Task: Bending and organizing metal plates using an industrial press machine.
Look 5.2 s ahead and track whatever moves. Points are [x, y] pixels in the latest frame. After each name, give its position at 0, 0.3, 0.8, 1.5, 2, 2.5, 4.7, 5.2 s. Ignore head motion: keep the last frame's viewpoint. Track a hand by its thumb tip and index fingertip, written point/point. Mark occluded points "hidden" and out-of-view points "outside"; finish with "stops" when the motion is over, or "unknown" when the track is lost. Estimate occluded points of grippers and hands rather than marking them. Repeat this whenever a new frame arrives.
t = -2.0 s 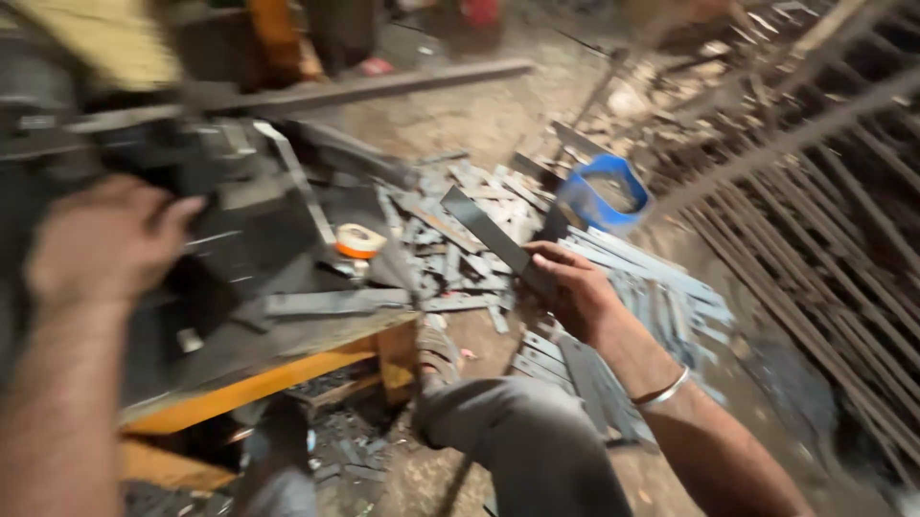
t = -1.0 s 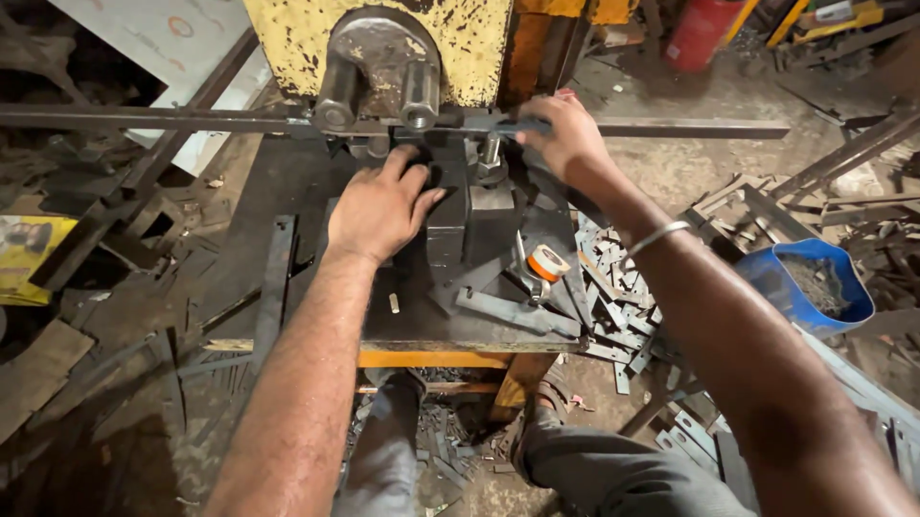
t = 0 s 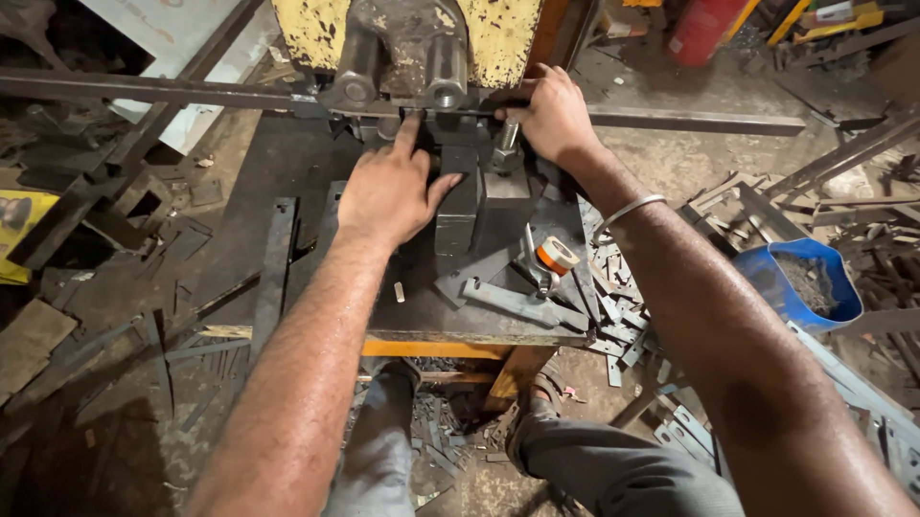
flat grey metal plate: [469, 109] [471, 112] [469, 116] [469, 117] [469, 113] [518, 114] hidden hidden
right hand: [499, 115]/[498, 99] [502, 114]/[494, 101] [500, 115]/[498, 105] [499, 116]/[500, 102] [496, 115]/[505, 89] [545, 132]/[554, 108] [698, 478]/[737, 468] [730, 470]/[730, 465]

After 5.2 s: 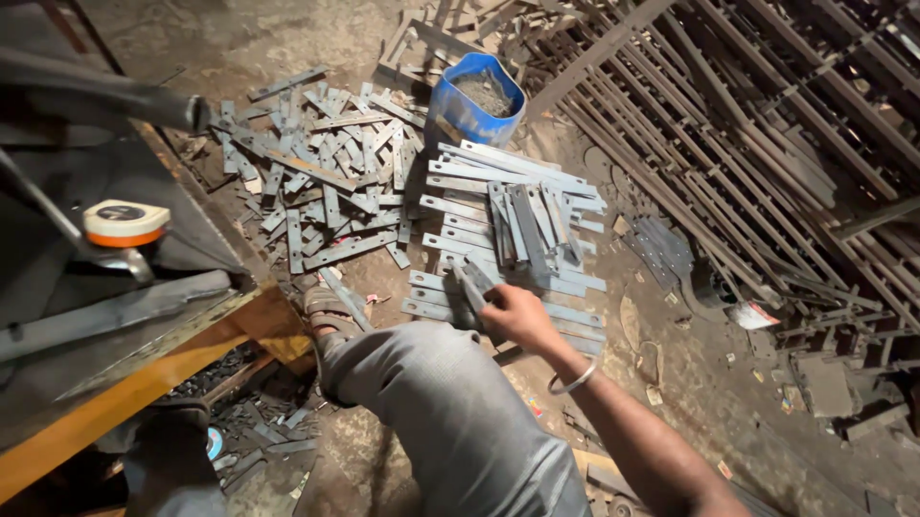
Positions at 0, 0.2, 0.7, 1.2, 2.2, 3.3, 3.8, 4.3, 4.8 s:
flat grey metal plate: [479, 296] [489, 281] [370, 205] [0, 74] outside outside outside outside outside
right hand: [486, 309]/[487, 304] [495, 287]/[483, 281] [348, 222]/[344, 183] [55, 93]/[28, 57] outside outside outside outside outside

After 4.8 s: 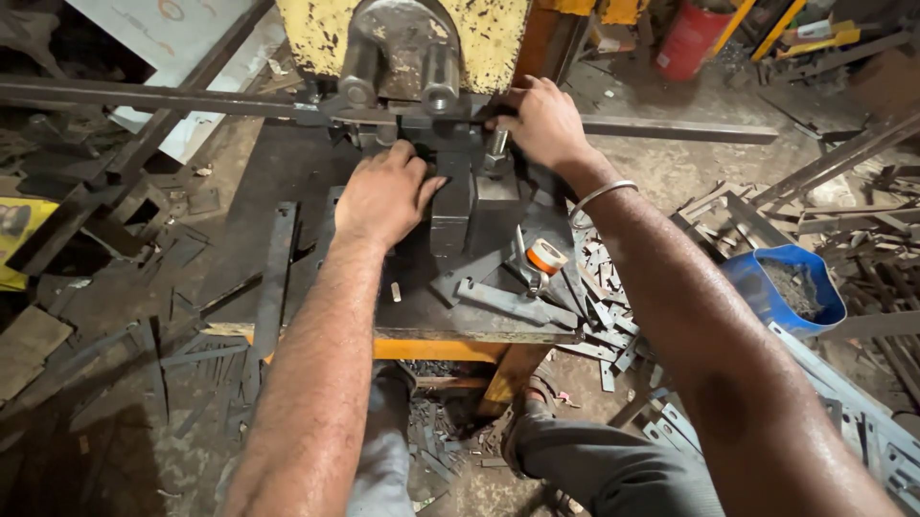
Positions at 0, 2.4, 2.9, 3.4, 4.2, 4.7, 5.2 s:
flat grey metal plate: hidden [748, 465] [736, 466] [725, 368] [512, 126] [457, 117] [464, 119]
right hand: [494, 123]/[493, 109] [742, 483]/[769, 493] [729, 496]/[732, 494] [757, 395]/[735, 379] [532, 133]/[532, 110] [480, 118]/[503, 99] [485, 121]/[498, 103]

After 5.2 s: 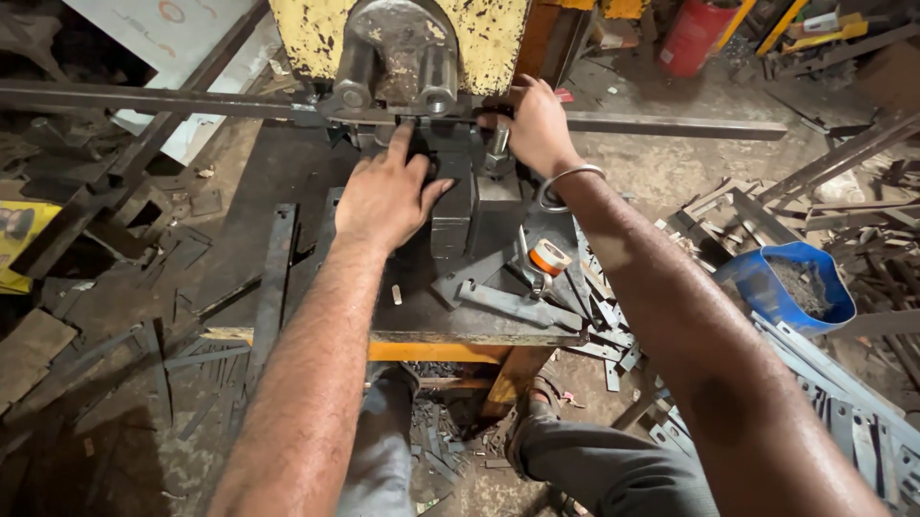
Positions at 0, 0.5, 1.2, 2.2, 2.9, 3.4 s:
flat grey metal plate: [460, 118] [462, 120] [456, 128] [454, 124] [462, 128] [498, 119]
left hand: [449, 183]/[416, 168] [450, 183]/[413, 172] [445, 197]/[416, 190] stops
right hand: [480, 120]/[493, 102] [482, 121]/[487, 104] [477, 126]/[487, 97] [478, 122]/[495, 88] [480, 124]/[487, 93] [511, 133]/[530, 115]

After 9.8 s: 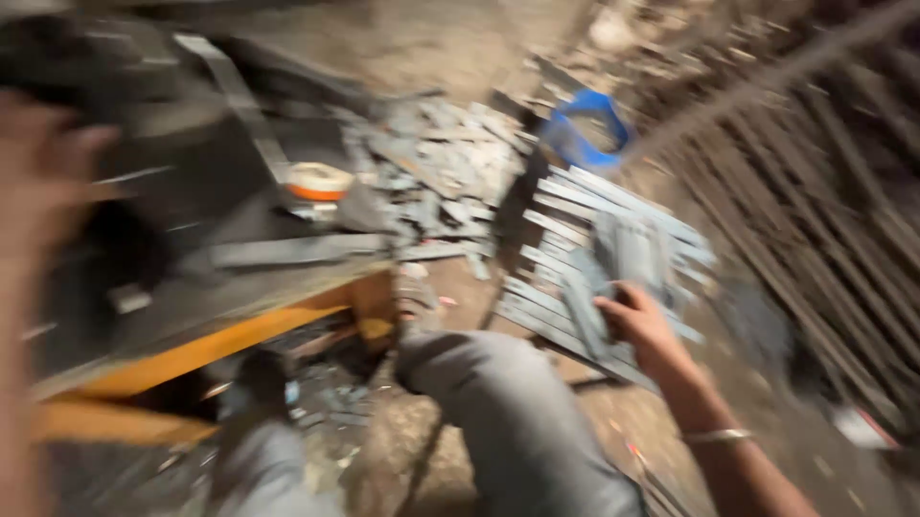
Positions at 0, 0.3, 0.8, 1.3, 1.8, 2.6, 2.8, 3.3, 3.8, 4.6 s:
flat grey metal plate: [604, 287] [450, 166] [254, 41] [172, 54] [166, 55] [177, 55] [178, 56] [151, 55] stops
right hand: [598, 300]/[604, 286] [463, 200]/[471, 169] [268, 59]/[267, 30] [194, 49]/outside [203, 46]/[205, 23] [193, 47]/outside [194, 45]/outside [188, 46]/outside [178, 45]/outside [182, 50]/outside

